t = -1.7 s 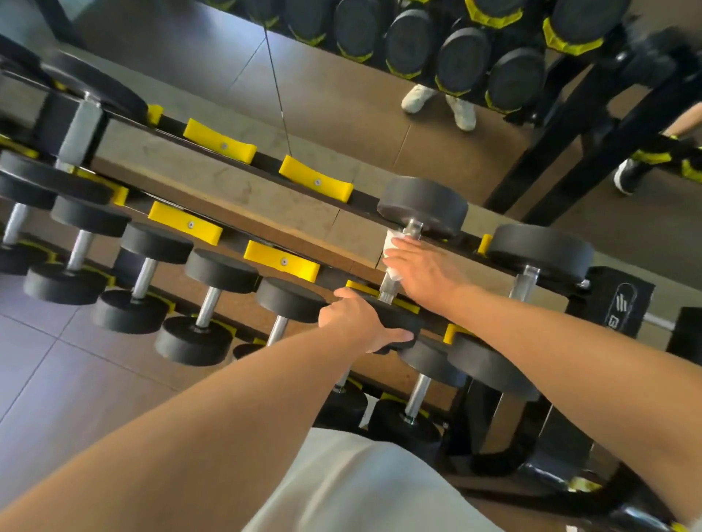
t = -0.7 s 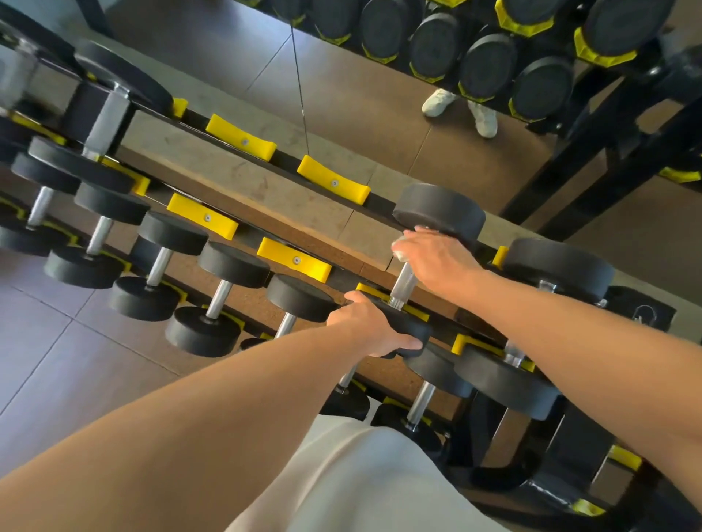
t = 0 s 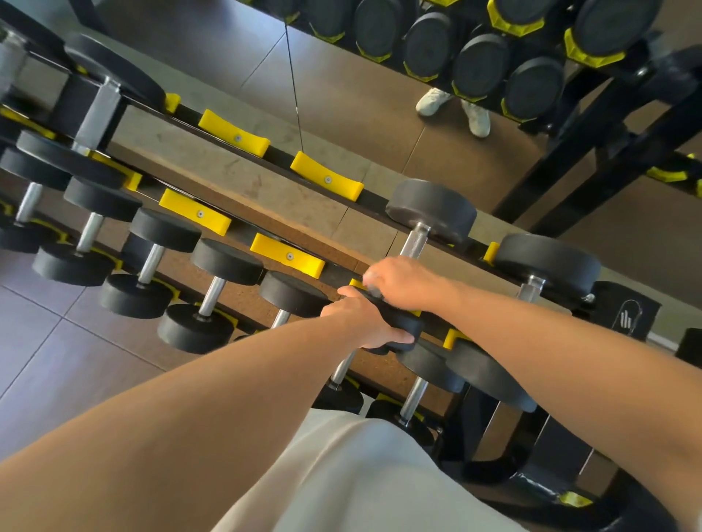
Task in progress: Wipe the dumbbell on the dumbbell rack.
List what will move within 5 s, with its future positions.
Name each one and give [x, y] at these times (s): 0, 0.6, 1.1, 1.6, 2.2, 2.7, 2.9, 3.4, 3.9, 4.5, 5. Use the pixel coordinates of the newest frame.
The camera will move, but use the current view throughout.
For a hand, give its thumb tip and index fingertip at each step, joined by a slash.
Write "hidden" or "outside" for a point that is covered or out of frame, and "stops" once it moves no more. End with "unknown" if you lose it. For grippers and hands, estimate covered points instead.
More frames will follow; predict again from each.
white wipe: [367, 281] [392, 234] [437, 287] [410, 295] [414, 299] [412, 301] [431, 255] [422, 253] [418, 237] [395, 290] [466, 349]
left hand: [414, 335]/[345, 283] [415, 335]/[343, 283] [414, 337]/[343, 286] [413, 337]/[340, 286] [413, 337]/[343, 286] [413, 338]/[344, 289] [413, 336]/[342, 286] [413, 339]/[343, 289] [411, 338]/[346, 296] [363, 318]/[337, 283] [448, 326]/[449, 338]
right hand: [373, 277]/[370, 281] [400, 262]/[389, 239] [442, 262]/[442, 268] [417, 296]/[414, 299] [423, 294]/[418, 295] [426, 292]/[421, 295] [434, 254]/[437, 255] [423, 258]/[425, 255] [428, 256]/[424, 227] [403, 283]/[400, 276] [469, 334]/[466, 333]

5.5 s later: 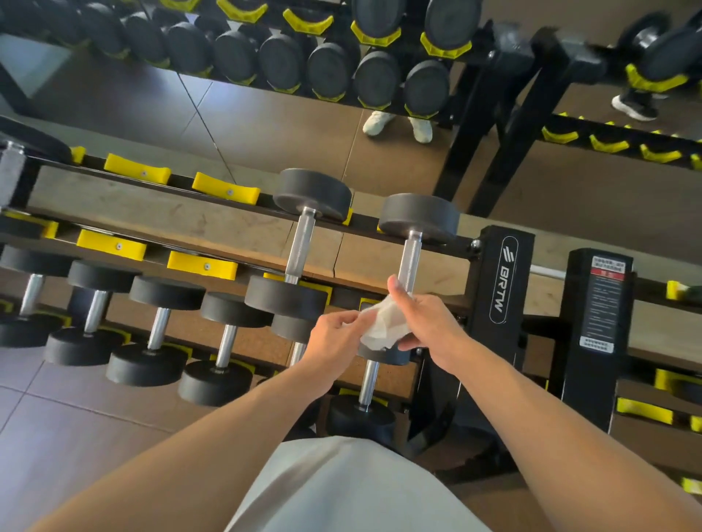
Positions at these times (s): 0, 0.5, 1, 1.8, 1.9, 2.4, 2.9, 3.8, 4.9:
white wipe: [385, 322] [394, 296] [384, 320] [382, 310] [382, 302] [394, 261] [389, 251] [386, 244] [423, 296]
left hand: [374, 308]/[376, 317] [368, 302]/[372, 303] [359, 285]/[348, 289] [371, 290]/[364, 291] [381, 299]/[375, 300] [404, 328]/[345, 297] [416, 322]/[364, 314] [415, 317]/[368, 315] [415, 323]/[371, 315]
right hand: [389, 280]/[385, 307] [409, 286]/[411, 276] [396, 282]/[425, 263] [397, 292]/[395, 297] [396, 289]/[383, 299] [412, 272]/[395, 256] [406, 266]/[385, 249] [388, 248]/[385, 242] [426, 272]/[414, 281]

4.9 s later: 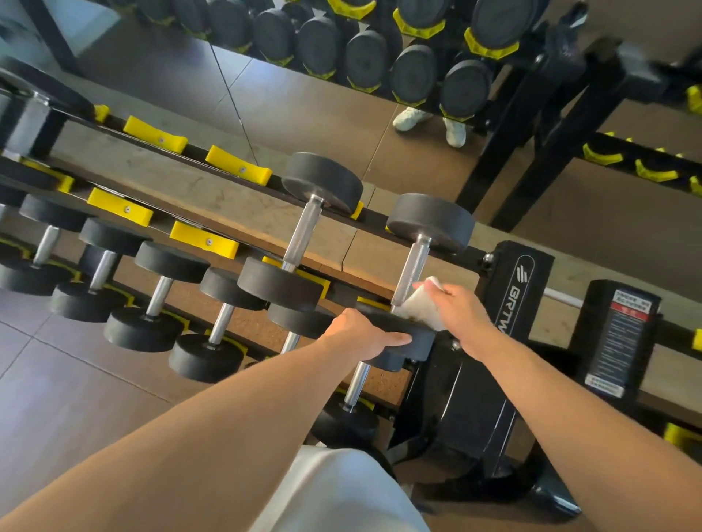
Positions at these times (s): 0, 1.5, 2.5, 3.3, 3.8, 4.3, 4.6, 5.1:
white wipe: [420, 305] [417, 313] [402, 270] [367, 284] [326, 344] [257, 359] [225, 404] [249, 444]
left hand: [406, 332]/[364, 316] [407, 332]/[356, 315] [408, 332]/[354, 317] [384, 354]/[343, 331] [313, 342]/[317, 344] [234, 354]/[245, 359] [212, 381]/[220, 381] [238, 422]/[234, 446]
right hand: [427, 279]/[413, 288] [434, 316]/[434, 326] [401, 283]/[393, 288] [374, 269]/[373, 270] [328, 325]/[331, 332] [219, 404]/[246, 398] [222, 419]/[233, 421] [243, 441]/[265, 423]

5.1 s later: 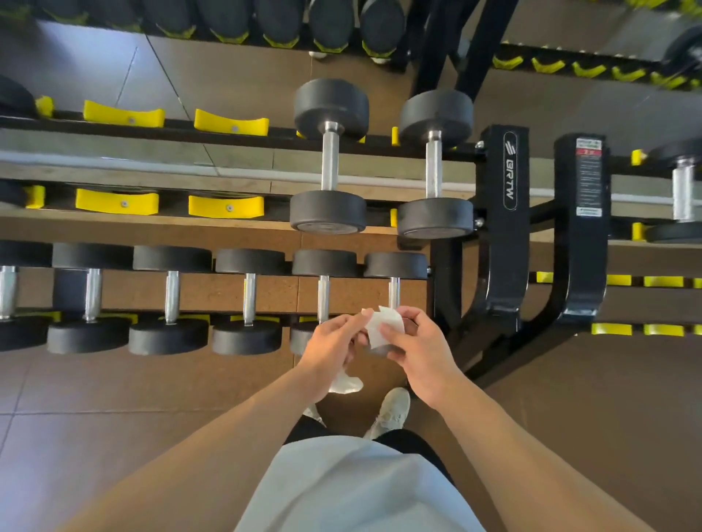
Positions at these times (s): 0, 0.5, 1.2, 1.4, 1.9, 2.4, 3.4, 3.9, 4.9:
white wipe: [384, 327] [416, 335] [423, 348] [422, 354] [415, 357] [406, 359] [421, 355] [417, 353] [432, 356]
crumpled white wipe: [344, 383] [386, 384] [396, 405] [396, 406] [390, 410] [387, 420] [372, 420] [354, 404] [369, 425]
left hand: [370, 313]/[370, 336] [402, 318]/[399, 317] [422, 338]/[415, 342] [431, 341]/[419, 352] [430, 351]/[413, 356] [424, 363]/[409, 366] [397, 342]/[393, 356] [372, 330]/[366, 337] [407, 367]/[400, 372]
right hand: [380, 325]/[388, 309] [425, 322]/[420, 317] [430, 331]/[427, 316] [427, 335]/[419, 329] [423, 337]/[416, 338] [415, 347]/[407, 345] [435, 318]/[422, 326] [441, 314]/[436, 310] [446, 309]/[439, 295]

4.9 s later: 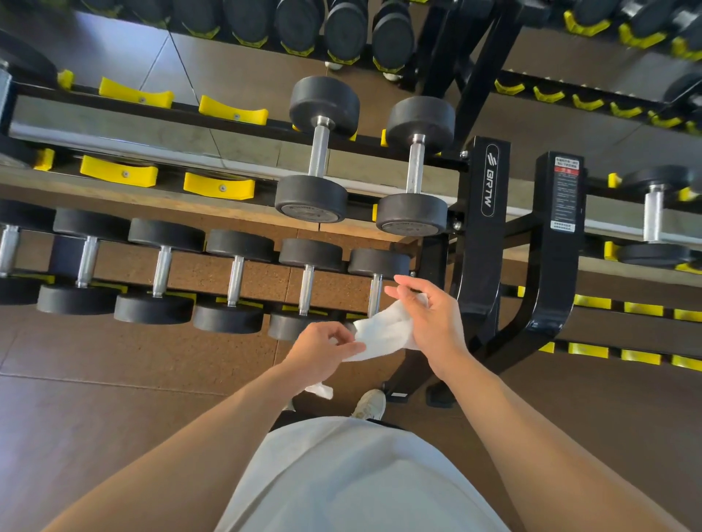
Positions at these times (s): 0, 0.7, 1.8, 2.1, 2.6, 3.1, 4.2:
white wipe: [385, 330] [395, 301] [389, 312] [386, 310] [387, 298] [373, 292] [360, 314]
crumpled white wipe: [320, 389] [365, 339] [344, 328] [369, 377] hidden hidden hidden
left hand: [363, 341]/[356, 345] [378, 278]/[369, 285] [345, 294]/[342, 304] [377, 321]/[385, 338] [347, 319]/[344, 327] [391, 329]/[342, 325] [389, 333]/[340, 323]
right hand: [399, 285]/[396, 273] [433, 285]/[438, 274] [398, 303]/[398, 310] [392, 312]/[394, 310] [392, 295]/[391, 290] [377, 305]/[363, 301] [362, 309]/[364, 316]

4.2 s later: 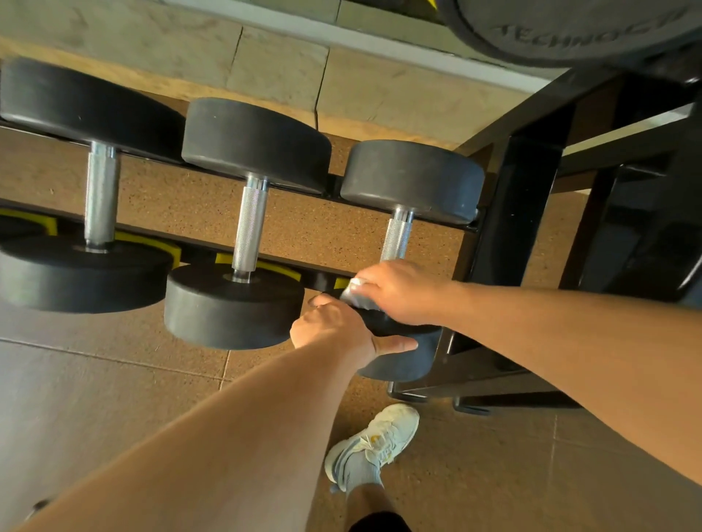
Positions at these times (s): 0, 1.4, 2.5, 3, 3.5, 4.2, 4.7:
white wipe: [358, 293] [373, 271] [406, 302] [394, 256] [402, 239] [406, 240] [372, 303]
right hand: [362, 282]/[365, 298] [379, 288]/[364, 289] [420, 307]/[415, 315] [407, 276]/[378, 254] [404, 255]/[391, 234] [409, 257]/[402, 237] [387, 294]/[370, 292]

